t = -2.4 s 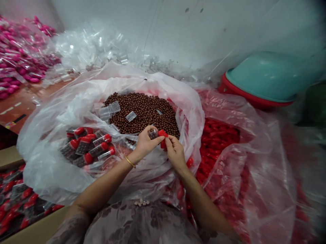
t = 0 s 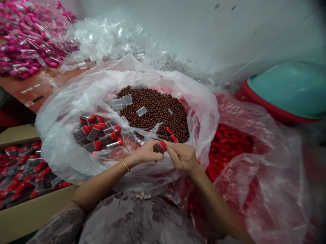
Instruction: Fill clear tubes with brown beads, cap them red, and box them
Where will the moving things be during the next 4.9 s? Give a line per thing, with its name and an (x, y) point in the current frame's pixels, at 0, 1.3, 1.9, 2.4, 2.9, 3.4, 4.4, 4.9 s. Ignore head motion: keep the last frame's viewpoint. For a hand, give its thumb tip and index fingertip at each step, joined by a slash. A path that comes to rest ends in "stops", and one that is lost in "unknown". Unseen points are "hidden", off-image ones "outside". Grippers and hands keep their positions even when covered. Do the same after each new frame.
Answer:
clear plastic tube: (158, 148) (87, 131) hidden hidden hidden hidden hidden hidden
red cap: (163, 146) (90, 123) hidden hidden hidden hidden hidden hidden
left hand: (160, 156)/(161, 153) (105, 140)/(95, 126) (110, 143)/(100, 130) (110, 139)/(101, 127) (111, 139)/(101, 126) (110, 139)/(101, 127) stops
right hand: (170, 148)/(162, 144) (170, 150)/(159, 153) (161, 152)/(154, 154) (160, 151)/(155, 157) (159, 152)/(157, 158) (158, 153)/(156, 159) (156, 153)/(153, 157) (155, 152)/(153, 157)

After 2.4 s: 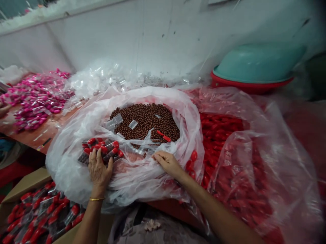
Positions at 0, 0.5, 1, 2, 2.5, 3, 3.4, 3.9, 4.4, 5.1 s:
clear plastic tube: (133, 124) (133, 124) (133, 124) (133, 124) (133, 124) (133, 124) (133, 124) (133, 124) (133, 124) (126, 124)
left hand: (111, 157)/(101, 148) (112, 157)/(101, 147) (111, 157)/(101, 148) (110, 158)/(100, 149) (109, 158)/(100, 149) (108, 159)/(98, 150) (120, 107)/(119, 107) (131, 115)/(128, 114) (124, 127)/(121, 120) (126, 126)/(125, 125)
right hand: (155, 154)/(154, 161) (155, 155)/(155, 162) (154, 156)/(155, 163) (153, 158)/(153, 163) (151, 157)/(152, 163) (152, 157)/(151, 162) (152, 158)/(151, 163) (140, 118)/(138, 118) (134, 101)/(132, 101) (139, 131)/(140, 127)

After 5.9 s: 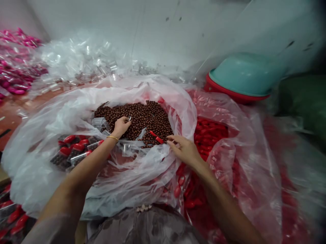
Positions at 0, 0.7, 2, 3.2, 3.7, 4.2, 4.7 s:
red cap: (159, 140) (161, 141) (158, 157) (154, 157) (146, 152) (147, 155) (149, 161)
red cap: (153, 134) (153, 140) (150, 167) stops
clear plastic tube: (128, 120) (126, 128) (127, 121) (135, 149) (142, 158) (143, 160) (145, 164)
left hand: (130, 122)/(130, 122) (131, 135)/(129, 128) (130, 123)/(127, 120) (140, 153)/(138, 148) (146, 163)/(148, 154) (147, 163)/(149, 156) (151, 172)/(150, 170)
right hand: (168, 142)/(166, 138) (160, 142)/(159, 139) (157, 131)/(157, 133) (153, 159)/(155, 155) (149, 153)/(144, 146) (150, 158)/(145, 149) (163, 150)/(153, 150)

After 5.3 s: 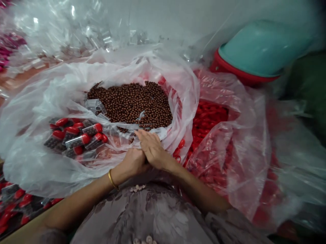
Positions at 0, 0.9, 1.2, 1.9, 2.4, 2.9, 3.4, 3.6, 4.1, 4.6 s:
clear plastic tube: hidden (95, 106) (96, 107) (109, 110) (121, 105) (133, 100) (133, 110) (136, 116) (144, 128) (146, 138)
red cap: hidden hidden hidden hidden (196, 145) (182, 134) (159, 117) (155, 117) (149, 122) (152, 135)
left hand: (150, 161)/(151, 158) (91, 124)/(85, 116) (95, 108)/(98, 100) (111, 105)/(106, 108) (125, 112)/(122, 115) (137, 104)/(135, 103) (139, 114)/(139, 114) (142, 121)/(142, 119) (150, 132)/(147, 136) (156, 144)/(153, 142)
right hand: (142, 142)/(135, 131) (177, 150)/(174, 147) (180, 153)/(176, 148) (181, 152)/(175, 146) (195, 149)/(191, 141) (182, 136)/(179, 133) (155, 118)/(156, 116) (155, 112)/(149, 109) (153, 125)/(146, 115) (157, 138)/(147, 131)

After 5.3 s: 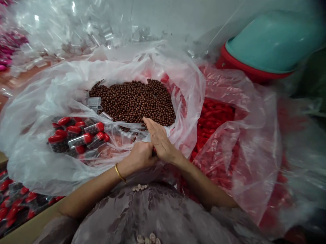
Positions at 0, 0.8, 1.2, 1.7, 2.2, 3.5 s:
clear plastic tube: hidden (95, 103) (96, 103) (113, 98) (131, 94) (147, 133)
red cap: hidden hidden hidden (198, 157) (202, 150) (153, 130)
left hand: (157, 155)/(156, 152) (82, 122)/(76, 112) (94, 102)/(95, 101) (126, 109)/(123, 112) (135, 98)/(134, 93) (153, 137)/(153, 134)
right hand: (152, 133)/(141, 119) (178, 163)/(182, 154) (176, 162)/(179, 156) (192, 157)/(198, 154) (201, 151)/(197, 148) (155, 137)/(151, 126)

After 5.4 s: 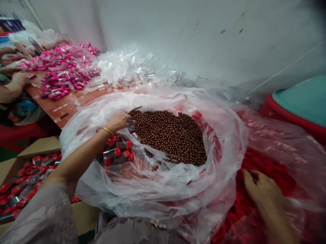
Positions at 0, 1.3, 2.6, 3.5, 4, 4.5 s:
clear plastic tube: (130, 123) (163, 126) (168, 150) (181, 181) (172, 189) hidden
red cap: hidden hidden hidden (190, 181) (182, 190) hidden
left hand: (128, 123)/(130, 120) (171, 132)/(168, 125) (175, 157)/(173, 151) (191, 191)/(181, 189) (187, 197)/(178, 196) unknown

